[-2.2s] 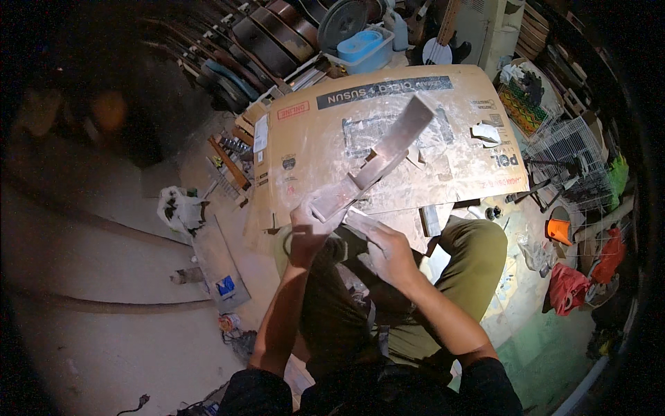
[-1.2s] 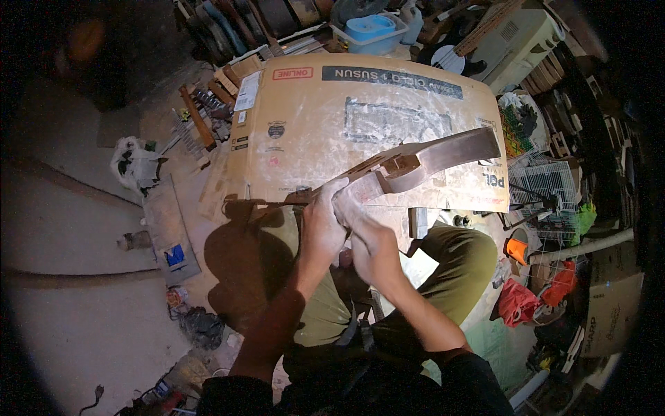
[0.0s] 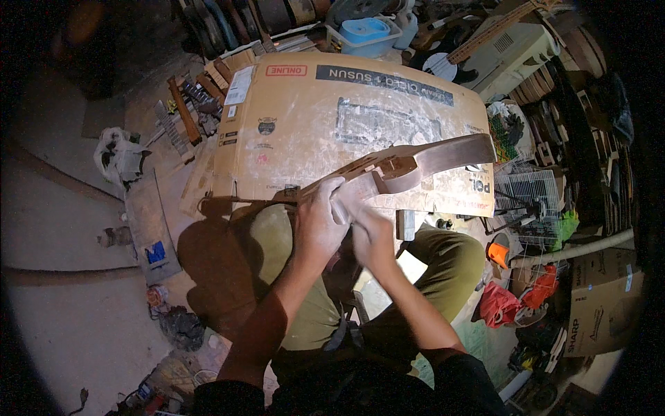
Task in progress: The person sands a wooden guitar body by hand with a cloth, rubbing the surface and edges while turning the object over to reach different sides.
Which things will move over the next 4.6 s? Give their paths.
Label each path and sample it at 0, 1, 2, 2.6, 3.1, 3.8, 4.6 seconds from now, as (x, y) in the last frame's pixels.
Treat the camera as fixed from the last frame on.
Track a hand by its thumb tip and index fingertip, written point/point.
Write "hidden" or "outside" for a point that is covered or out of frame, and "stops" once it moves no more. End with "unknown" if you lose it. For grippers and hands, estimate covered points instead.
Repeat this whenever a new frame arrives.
wooden guitar body: (399, 170) (339, 137) hidden hidden hidden (402, 204) (372, 188)
folded sanding cloth: (317, 201) (285, 174) hidden hidden hidden hidden (351, 239)
left hand: (346, 205)/(336, 179) (270, 163)/(269, 145) (434, 252)/(442, 239) (436, 255)/(444, 244) (438, 254)/(445, 242) (425, 239)/(433, 227) (323, 231)/(312, 210)
right hand: (354, 224)/(339, 197) (293, 197)/(293, 188) (338, 194)/(345, 188) (356, 213)/(358, 208) (353, 217)/(355, 213) (331, 218)/(335, 218) (348, 240)/(353, 239)

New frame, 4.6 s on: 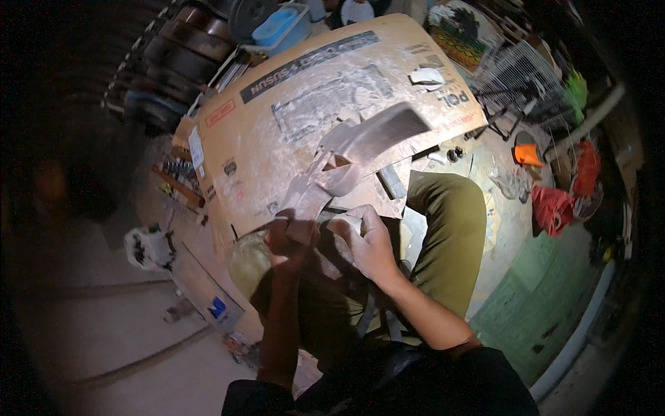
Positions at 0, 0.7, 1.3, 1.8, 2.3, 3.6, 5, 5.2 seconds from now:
wooden guitar body: (343, 161) (366, 162) (366, 161) (358, 163) stops
folded sanding cloth: (346, 222) (343, 218) (342, 215) (336, 231) (339, 221) (339, 218) (338, 227) (343, 219)
left hand: (320, 227)/(299, 214) (310, 219)/(319, 206) (314, 229)/(316, 216) (313, 231)/(308, 214) stops
right hand: (343, 224)/(348, 221) (333, 225)/(339, 224) (329, 233)/(343, 231) (327, 236)/(344, 237) (327, 240)/(348, 239) (327, 238)/(348, 238) (325, 234)/(347, 237) (329, 231)/(352, 234)

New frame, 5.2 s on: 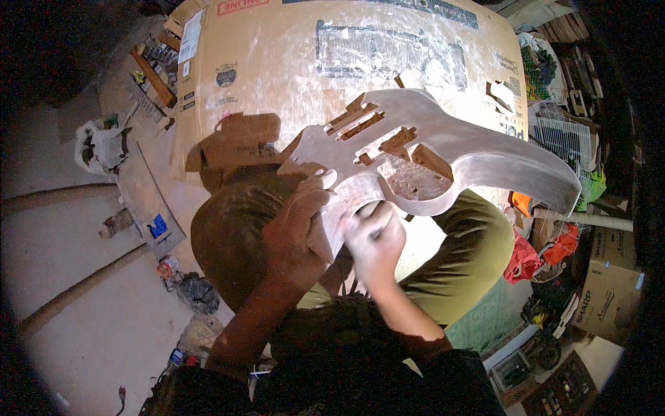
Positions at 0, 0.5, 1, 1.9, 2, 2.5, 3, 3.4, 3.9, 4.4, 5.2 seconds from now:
wooden guitar body: (418, 153) (417, 154) (418, 153) (416, 151) (415, 150) (417, 152) (417, 152) (417, 151) (417, 153) (417, 151) (410, 142)
folded sanding cloth: (362, 212) (349, 229) (363, 209) (371, 204) (357, 219) (363, 209) (366, 209) (366, 207) (356, 222) (353, 227) (342, 240)
left hand: (322, 215)/(321, 193) (333, 226)/(323, 196) (333, 220)/(322, 194) (316, 213)/(316, 192) (313, 215)/(316, 194) (328, 215)/(325, 193) (337, 223)/(323, 194) (332, 218)/(322, 191) (326, 214)/(322, 191) (329, 217)/(326, 193) (323, 200)/(315, 182)
right hand: (338, 221)/(365, 235) (328, 244)/(358, 253) (341, 216)/(366, 231) (348, 211)/(367, 221) (336, 230)/(357, 233) (341, 218)/(365, 229) (346, 217)/(370, 232) (346, 212)/(369, 227) (336, 230)/(362, 245) (331, 242)/(362, 252) (324, 286)/(325, 232)

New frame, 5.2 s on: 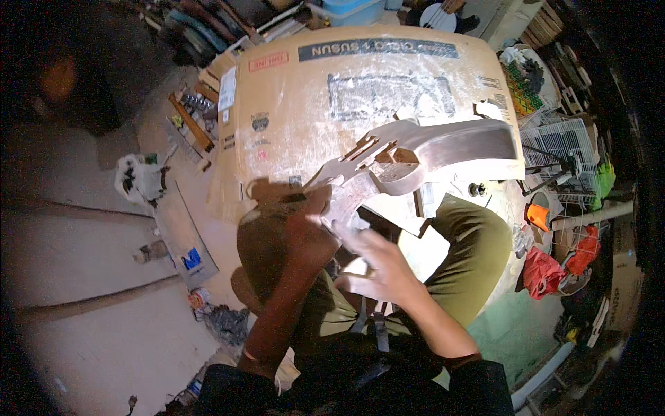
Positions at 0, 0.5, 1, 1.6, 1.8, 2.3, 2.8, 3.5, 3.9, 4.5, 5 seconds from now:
folded sanding cloth: (353, 237) (380, 212) (369, 206) (371, 203) (369, 203) (356, 217) (361, 209) (363, 198) (362, 213) (362, 201) (367, 200)
left hand: (338, 210)/(331, 196) (347, 212)/(329, 183) (347, 211)/(333, 190) (349, 211)/(336, 188) stops
right hand: (340, 280)/(339, 229) (373, 221)/(380, 200) (353, 202)/(364, 208) (356, 207)/(368, 218) (353, 203)/(368, 216) (343, 217)/(359, 228) (345, 210)/(358, 219) (335, 218)/(357, 226) (332, 229)/(354, 232) (343, 204)/(359, 215) (349, 205)/(359, 218)

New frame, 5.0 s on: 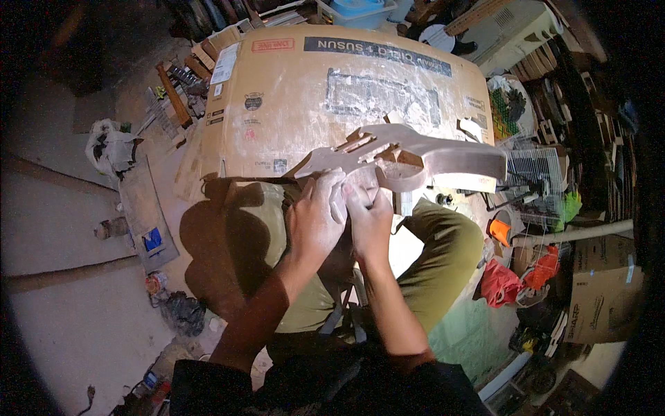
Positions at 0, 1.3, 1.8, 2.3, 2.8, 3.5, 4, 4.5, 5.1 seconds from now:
wooden guitar body: (399, 160) (355, 122) (331, 108) (346, 116) (348, 116) (346, 113) (326, 111) (371, 170) (393, 179)
folded sanding cloth: (362, 193) (375, 209) (389, 208) (394, 206) (395, 206) (382, 200) (358, 198) (369, 211) (347, 216)
left hand: (335, 194)/(335, 174) (312, 154)/(295, 125) (247, 99)/(258, 102) (285, 110)/(268, 106) (295, 111)/(275, 108) (305, 113)/(302, 113) (285, 123)/(286, 141) (326, 206)/(313, 182) (335, 214)/(333, 191)
right hand: (344, 196)/(351, 210) (365, 217)/(382, 185) (388, 207)/(390, 195) (391, 207)/(391, 196) (393, 207)/(393, 196) (380, 204)/(379, 195) (350, 210)/(349, 189) (353, 236)/(356, 218) (351, 238)/(342, 215)

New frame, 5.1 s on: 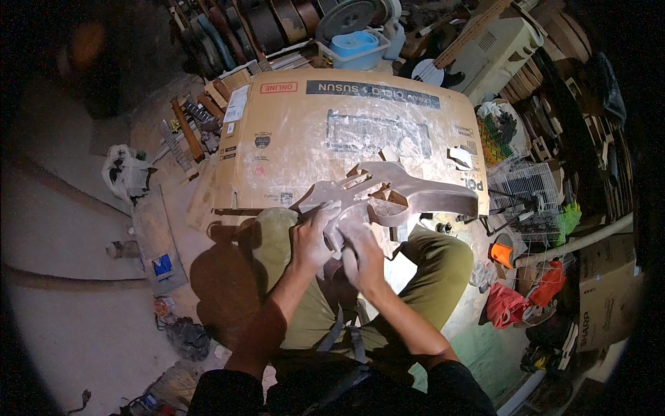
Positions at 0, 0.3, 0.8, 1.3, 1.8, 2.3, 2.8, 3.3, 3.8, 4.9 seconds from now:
wooden guitar body: (387, 198) (385, 195) (383, 195) (383, 195) (383, 195) (381, 194) (381, 191) (359, 178) (354, 145) (340, 143)
folded sanding cloth: (348, 229) (336, 239) (346, 228) (344, 234) (332, 240) (333, 236) (348, 216) (392, 227) (385, 226) (381, 231)
left hand: (338, 229)/(336, 208) (338, 229)/(333, 208) (336, 229)/(332, 208) (335, 228)/(330, 207) (334, 227)/(329, 206) (335, 227)/(326, 206) (336, 227)/(327, 204) (318, 184)/(302, 172) (317, 150)/(284, 151) (313, 147)/(282, 135)
right hand: (351, 249)/(343, 228) (345, 253)/(339, 233) (348, 249)/(337, 231) (349, 247)/(337, 226) (337, 251)/(330, 231) (336, 252)/(327, 235) (355, 242)/(341, 215) (394, 242)/(389, 221) (387, 242)/(383, 220) (385, 244)/(380, 221)

